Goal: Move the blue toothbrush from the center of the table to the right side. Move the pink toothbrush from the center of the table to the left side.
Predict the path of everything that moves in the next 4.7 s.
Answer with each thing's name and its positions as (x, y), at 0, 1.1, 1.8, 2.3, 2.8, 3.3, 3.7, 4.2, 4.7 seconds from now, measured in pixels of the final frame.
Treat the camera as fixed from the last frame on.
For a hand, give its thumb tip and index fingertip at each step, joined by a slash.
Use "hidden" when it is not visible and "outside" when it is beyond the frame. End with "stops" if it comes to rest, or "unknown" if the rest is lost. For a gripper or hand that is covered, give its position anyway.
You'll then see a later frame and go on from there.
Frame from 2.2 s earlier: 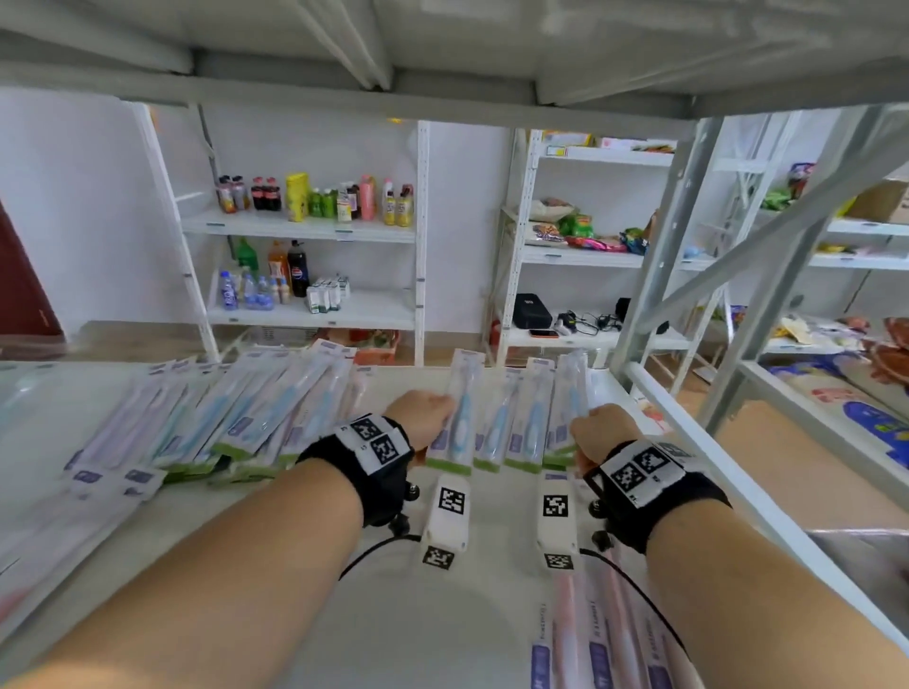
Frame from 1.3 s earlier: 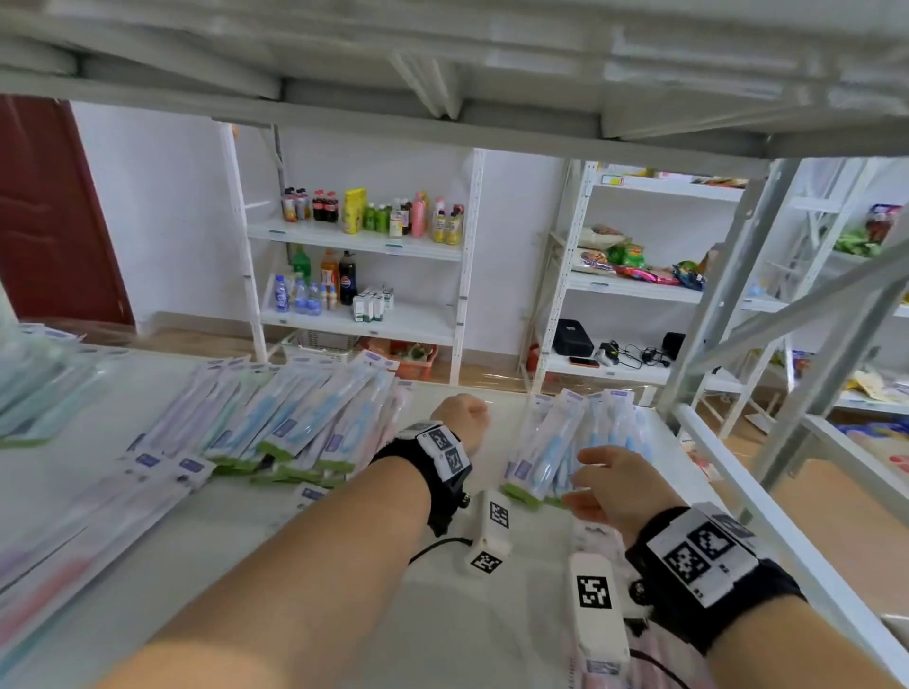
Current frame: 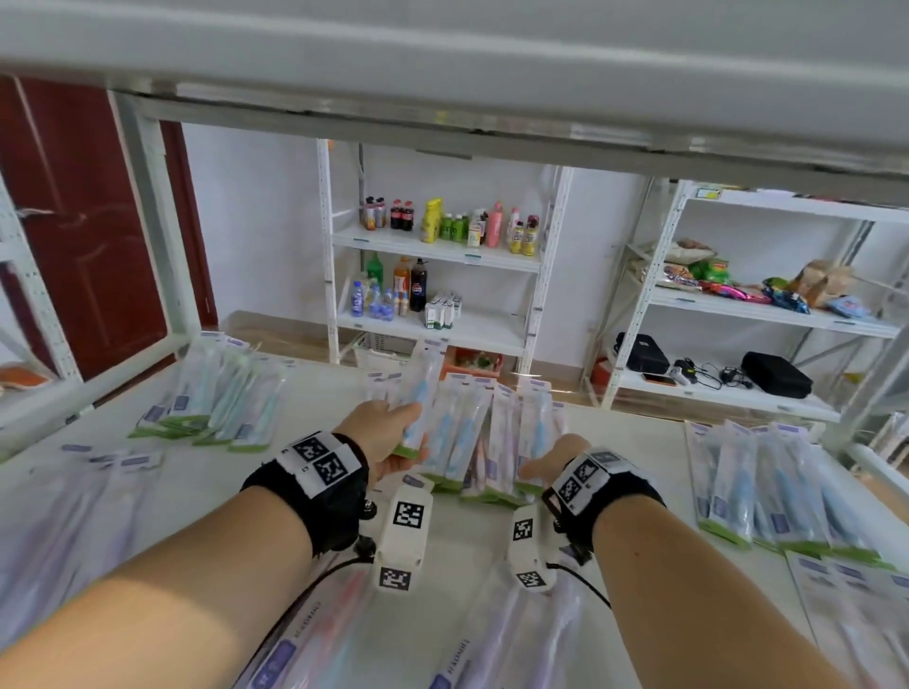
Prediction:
packaged blue toothbrush: (419, 395) (674, 449) (682, 462) (687, 464) (674, 473) stops
packaged blue toothbrush: (535, 430) (866, 483) (889, 504) (891, 511) hidden hidden hidden hidden hidden
packaged lilac toothbrush: (554, 639) (554, 639) (554, 639) (554, 639) (554, 639) (554, 639) (529, 649) (604, 646) (624, 657)
left hand: (418, 405)/(420, 418) (651, 473)/(663, 481) (674, 488)/(684, 492) (680, 494)/(687, 492) (623, 496)/(638, 491) (317, 545)/(333, 524) (329, 627)/(349, 606) outside/(454, 629) outside/(454, 669)
right hand: (512, 463)/(545, 469) (860, 517)/(881, 516) (906, 543)/outside outside/(904, 502) (753, 508)/(744, 497) (544, 610)/(538, 594) (500, 671)/(534, 647) outside outside

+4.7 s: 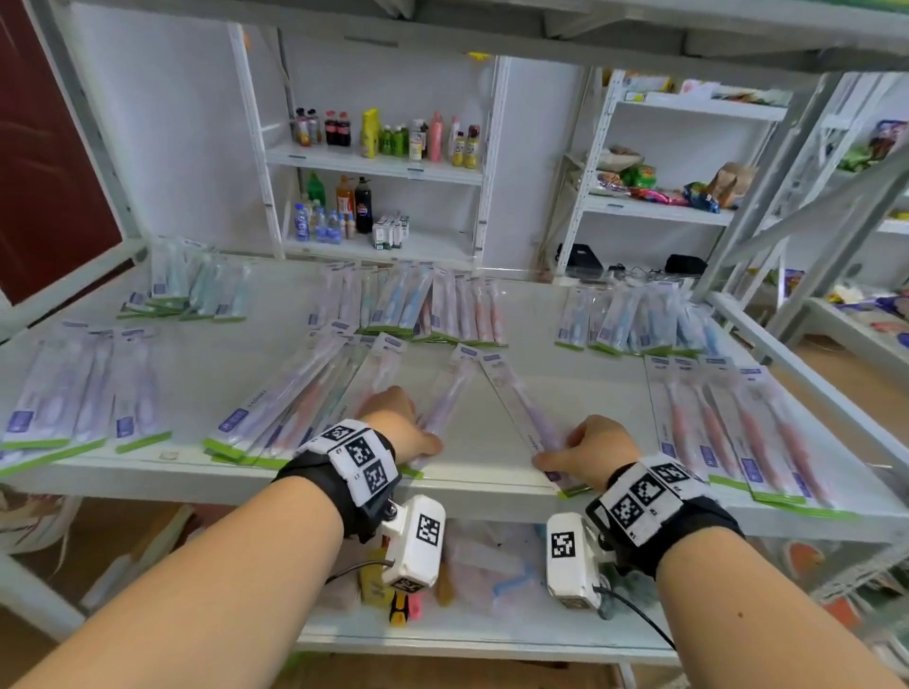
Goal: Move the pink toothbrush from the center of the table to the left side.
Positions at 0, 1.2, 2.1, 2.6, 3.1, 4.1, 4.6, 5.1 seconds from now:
packaged lilac toothbrush: (445, 402) (440, 382) outside outside outside stops
packaged lilac toothbrush: (528, 416) (569, 413) (129, 346) (99, 369) (120, 366) stops
packaged lilac toothbrush: (277, 391) (277, 391) hidden hidden hidden (280, 367) (238, 353) (179, 327)
packaged lilac toothbrush: hidden hidden hidden hidden hidden (171, 391) (171, 391) (153, 378)
left hand: (438, 448)/(413, 424) (430, 403)/(420, 416) outside outside outside (263, 411)/(256, 405) (242, 385)/(238, 376) (190, 371)/(185, 355)
right hand: (531, 466)/(566, 466) (578, 439)/(580, 446) (157, 371)/(160, 375) (108, 387)/(125, 386) (150, 372)/(171, 358) (333, 425)/(382, 395) (335, 408)/(367, 379) (224, 424)/(256, 423)

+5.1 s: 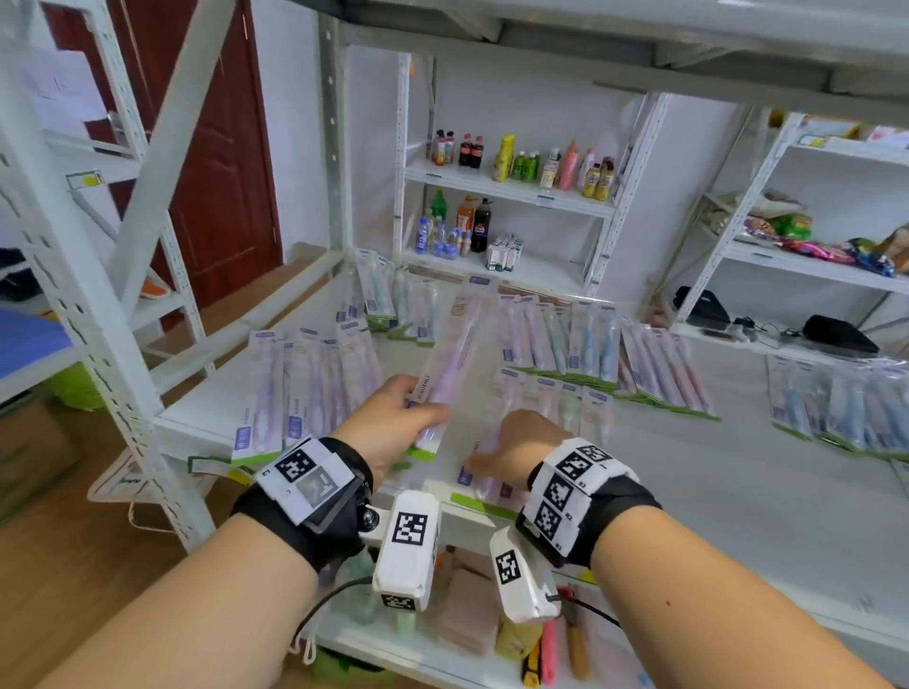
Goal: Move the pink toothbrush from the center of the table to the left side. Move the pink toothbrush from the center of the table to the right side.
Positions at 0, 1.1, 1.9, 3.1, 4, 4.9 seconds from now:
packaged lilac toothbrush: (449, 362) (377, 338) (229, 382) (266, 384) stops
packaged lilac toothbrush: (493, 433) (458, 388) (343, 382) stops
packaged pink toothbrush: (596, 419) (596, 419) (596, 419) (596, 419) (593, 467) (619, 466)
left hand: (449, 406)/(440, 388) (377, 376)/(378, 360) (223, 423)/(237, 411) (301, 378)/(296, 351) (541, 474)/(506, 433) (528, 471)/(502, 442)
right hand: (465, 462)/(490, 465) (463, 406)/(494, 385) (358, 386)/(375, 362) (472, 393)/(474, 386) (587, 479)/(621, 468) (603, 492)/(642, 496)

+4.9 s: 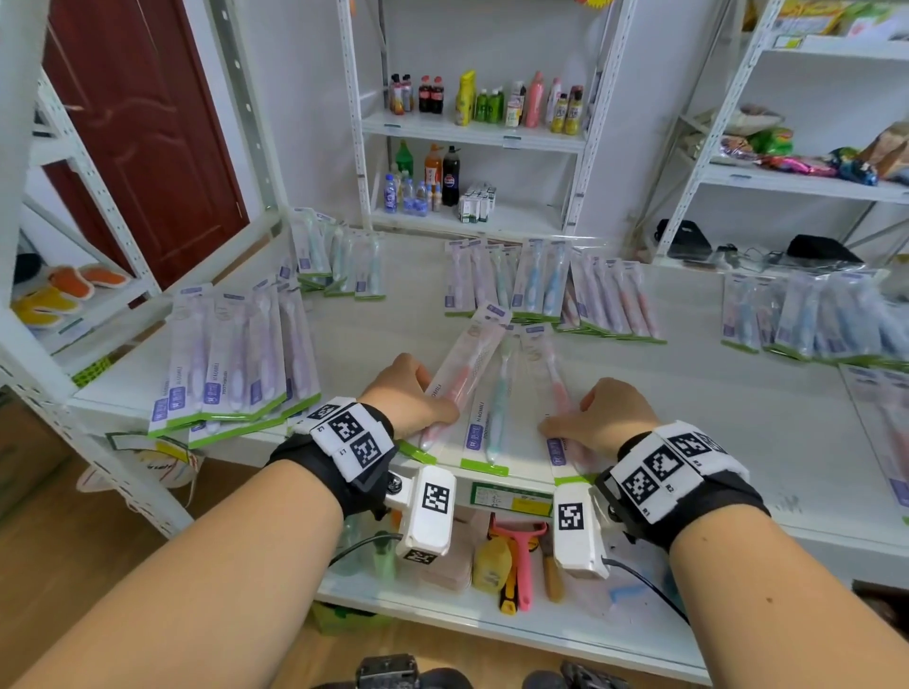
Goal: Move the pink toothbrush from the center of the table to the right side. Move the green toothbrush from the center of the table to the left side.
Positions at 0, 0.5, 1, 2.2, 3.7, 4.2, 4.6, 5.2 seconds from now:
packaged pink toothbrush: (457, 378) (443, 367) (455, 350) (856, 429) (858, 437) stops
packaged pink toothbrush: (555, 398) (561, 392) (589, 375) outside hidden hidden hidden hidden
packaged green toothbrush: (494, 402) (494, 402) (494, 402) (494, 402) (494, 402) (498, 389) (507, 399) (451, 314)
left hand: (458, 412)/(433, 386) (457, 401)/(450, 400) (462, 379)/(459, 383) (851, 454)/(886, 464) (745, 423)/(760, 407) (516, 426)/(476, 388) (469, 440)/(458, 410) (437, 359)/(421, 368)
right hand: (538, 425)/(577, 424) (557, 416)/(584, 406) (598, 396)/(607, 419) outside outside (671, 381)/(659, 373) (614, 382)/(607, 376) (557, 348)/(550, 354)

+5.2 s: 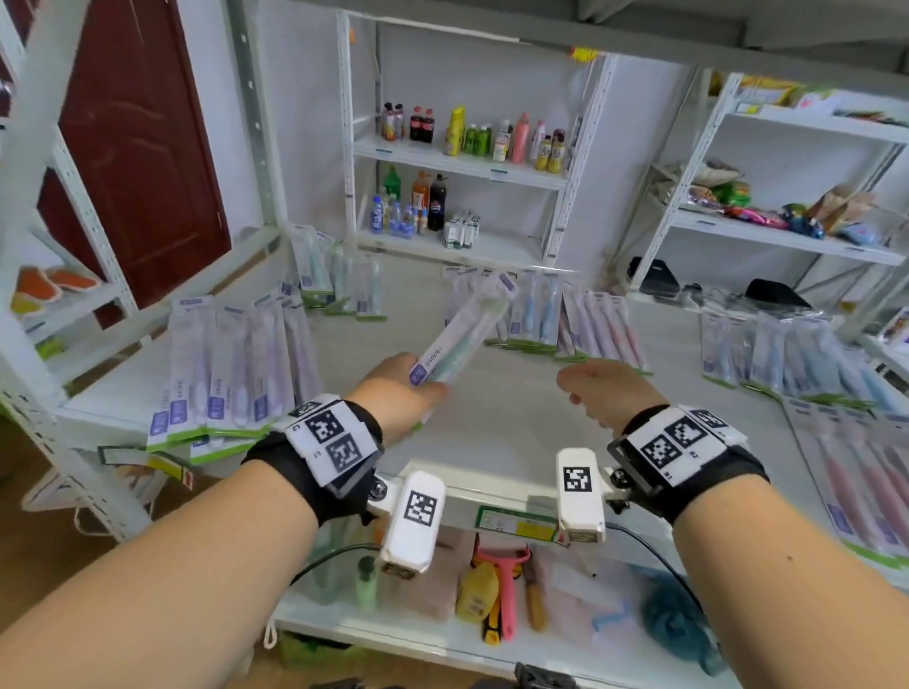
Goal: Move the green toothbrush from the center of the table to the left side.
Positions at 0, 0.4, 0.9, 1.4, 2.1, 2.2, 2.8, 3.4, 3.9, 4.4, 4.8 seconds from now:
packaged green toothbrush: (460, 338) (417, 294) (424, 287) (419, 293) (436, 290) (438, 289) (427, 280) (364, 263) (307, 262) hidden hidden
packaged green toothbrush: (500, 305) (500, 305) (500, 305) (505, 311) (497, 317) (496, 316) (497, 316) (442, 256) (368, 281) stops
left hand: (446, 381)/(431, 390) (422, 313)/(416, 323) (426, 305)/(420, 314) (424, 310)/(418, 319) (440, 308)/(432, 317) (443, 307)/(434, 317) (434, 297)/(424, 305) (348, 280)/(360, 278) (294, 281)/(298, 282) (321, 258)/(314, 261) (472, 314)/(464, 296)
right hand: (560, 376)/(552, 381) (515, 320)/(515, 323) (496, 329)/(505, 318) (497, 347)/(520, 333) (503, 350)/(524, 337) (503, 352)/(523, 338) (502, 353)/(519, 339) (448, 259)/(446, 265) (386, 294)/(387, 282) (455, 293)/(465, 277) (597, 304)/(603, 291)

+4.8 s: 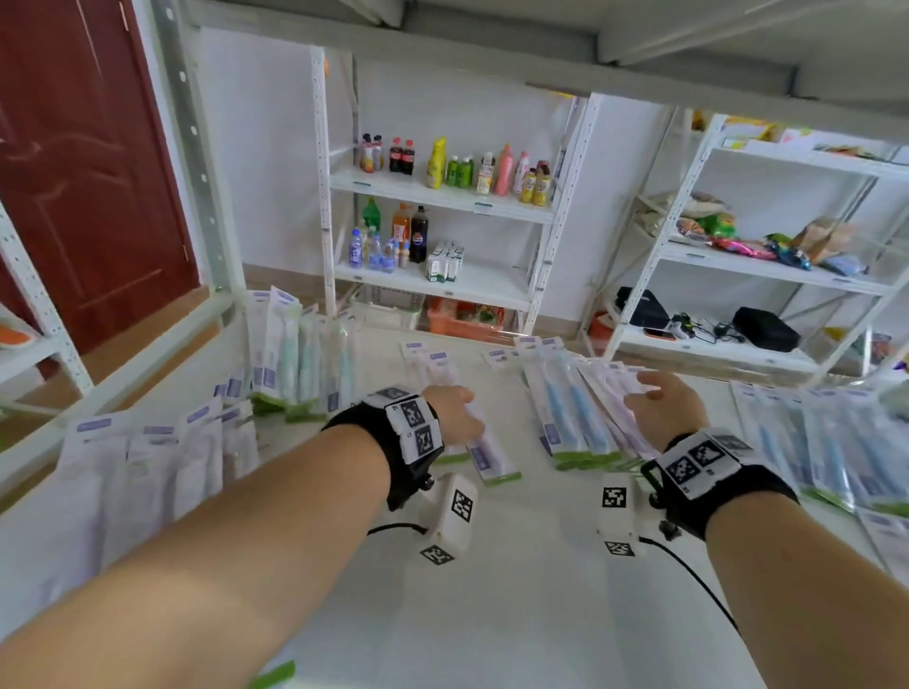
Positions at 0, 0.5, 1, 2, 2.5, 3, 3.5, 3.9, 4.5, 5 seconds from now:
packaged blue toothbrush: (551, 402) (551, 402) (572, 418) (584, 550) (573, 561) (574, 545) (731, 486) (842, 470) (821, 431) (807, 431)
packaged blue toothbrush: (584, 403) (584, 403) (601, 419) (621, 562) (621, 577) (683, 591) outside outside outside outside
bunch of assorted packaged toothbrushes: (596, 408) (615, 411) (605, 426) (598, 561) (602, 537) stops
left hand: (479, 420)/(467, 388) (585, 438)/(559, 393) (607, 470)/(594, 425) (606, 655)/(616, 567) (597, 676)/(594, 574) (582, 598)/(554, 517) (717, 514)/(741, 542) (834, 477)/(844, 501) (825, 459)/(832, 464) (820, 454)/(797, 451)
right hand: (631, 397)/(634, 377) (627, 424)/(637, 399) (618, 463)/(611, 420) (627, 623)/(633, 544) (604, 654)/(653, 640) (714, 607)/(720, 641) outside/(899, 586) outside outside outside

